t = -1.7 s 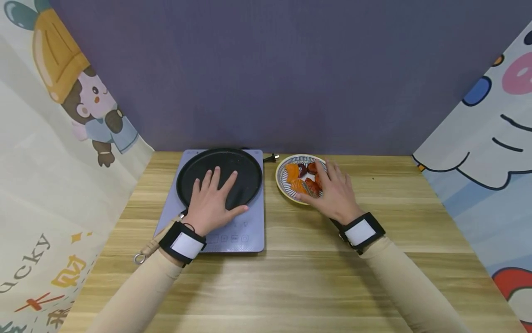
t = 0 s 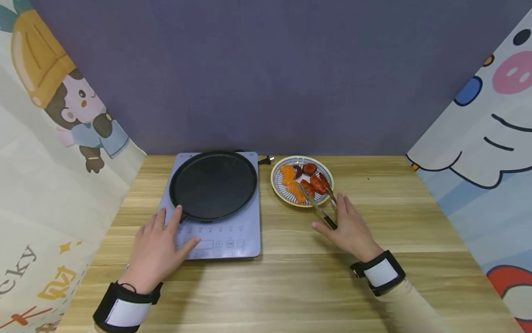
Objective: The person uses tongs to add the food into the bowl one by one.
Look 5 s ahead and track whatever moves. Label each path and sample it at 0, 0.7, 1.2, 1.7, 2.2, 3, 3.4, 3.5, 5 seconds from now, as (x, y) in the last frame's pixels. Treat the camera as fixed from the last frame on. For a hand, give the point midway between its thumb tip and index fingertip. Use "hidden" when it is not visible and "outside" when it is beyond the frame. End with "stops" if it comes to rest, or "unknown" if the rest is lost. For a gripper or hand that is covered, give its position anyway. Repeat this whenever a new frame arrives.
left hand: (188, 226) (169, 236) (161, 248) (156, 245) stops
right hand: (331, 209) (337, 219) (336, 220) (337, 219) (338, 218) (338, 221) (337, 218) (337, 216) (331, 210)

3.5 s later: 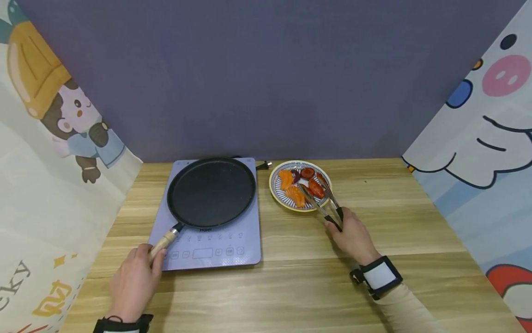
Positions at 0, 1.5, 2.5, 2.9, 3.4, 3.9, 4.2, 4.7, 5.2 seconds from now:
metal tongs with black grips: (326, 204) (321, 203) (324, 198) (328, 195) (333, 192) (335, 189) (334, 186) (331, 184) (330, 182)
right hand: (336, 219) (331, 214) (333, 212) (339, 206) (345, 202) (347, 200) (344, 198) (342, 193) (341, 192)

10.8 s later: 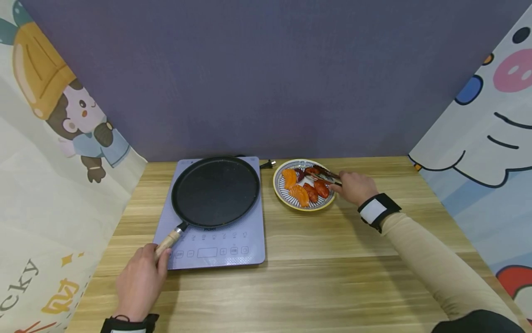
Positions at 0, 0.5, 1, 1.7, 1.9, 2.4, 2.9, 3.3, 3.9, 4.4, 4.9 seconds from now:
metal tongs with black grips: (334, 179) (332, 178) (332, 179) (326, 174) (319, 172) (305, 171) (293, 171) (278, 170) (257, 170) (243, 171) (232, 171)
red tomato slice: (311, 171) (311, 169) (312, 169) (303, 165) (297, 163) (283, 162) (271, 162) (255, 162) (234, 163) (220, 166) (212, 168)
right hand: (340, 186) (341, 185) (341, 184) (336, 181) (330, 179) (317, 179) (304, 178) (288, 178) (268, 176) (252, 178) (242, 179)

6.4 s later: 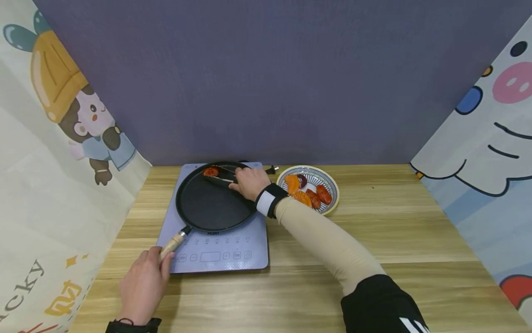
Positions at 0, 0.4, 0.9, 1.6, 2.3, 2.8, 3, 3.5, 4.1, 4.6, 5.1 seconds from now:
metal tongs with black grips: (229, 175) (230, 175) (230, 174) (229, 175) (239, 174) (247, 177) (250, 179) (256, 181) (262, 178) (269, 176) (279, 175)
right hand: (236, 183) (236, 183) (235, 181) (238, 182) (247, 181) (254, 180) (258, 185) (262, 186) (270, 184) (276, 184) (286, 185)

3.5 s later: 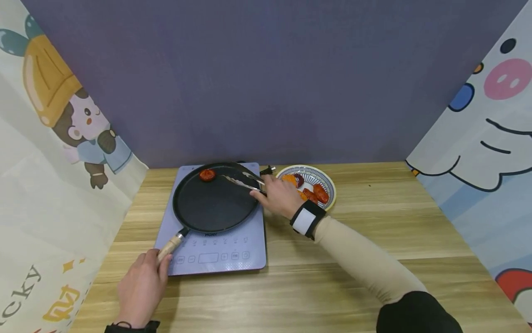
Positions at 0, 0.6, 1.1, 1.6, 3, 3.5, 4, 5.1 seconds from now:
metal tongs with black grips: (253, 181) (258, 179) (265, 176) (276, 175) (308, 181) (313, 185) (317, 187) (320, 188)
right hand: (259, 186) (267, 184) (273, 184) (282, 185) (314, 191) (319, 194) (324, 196) (328, 197)

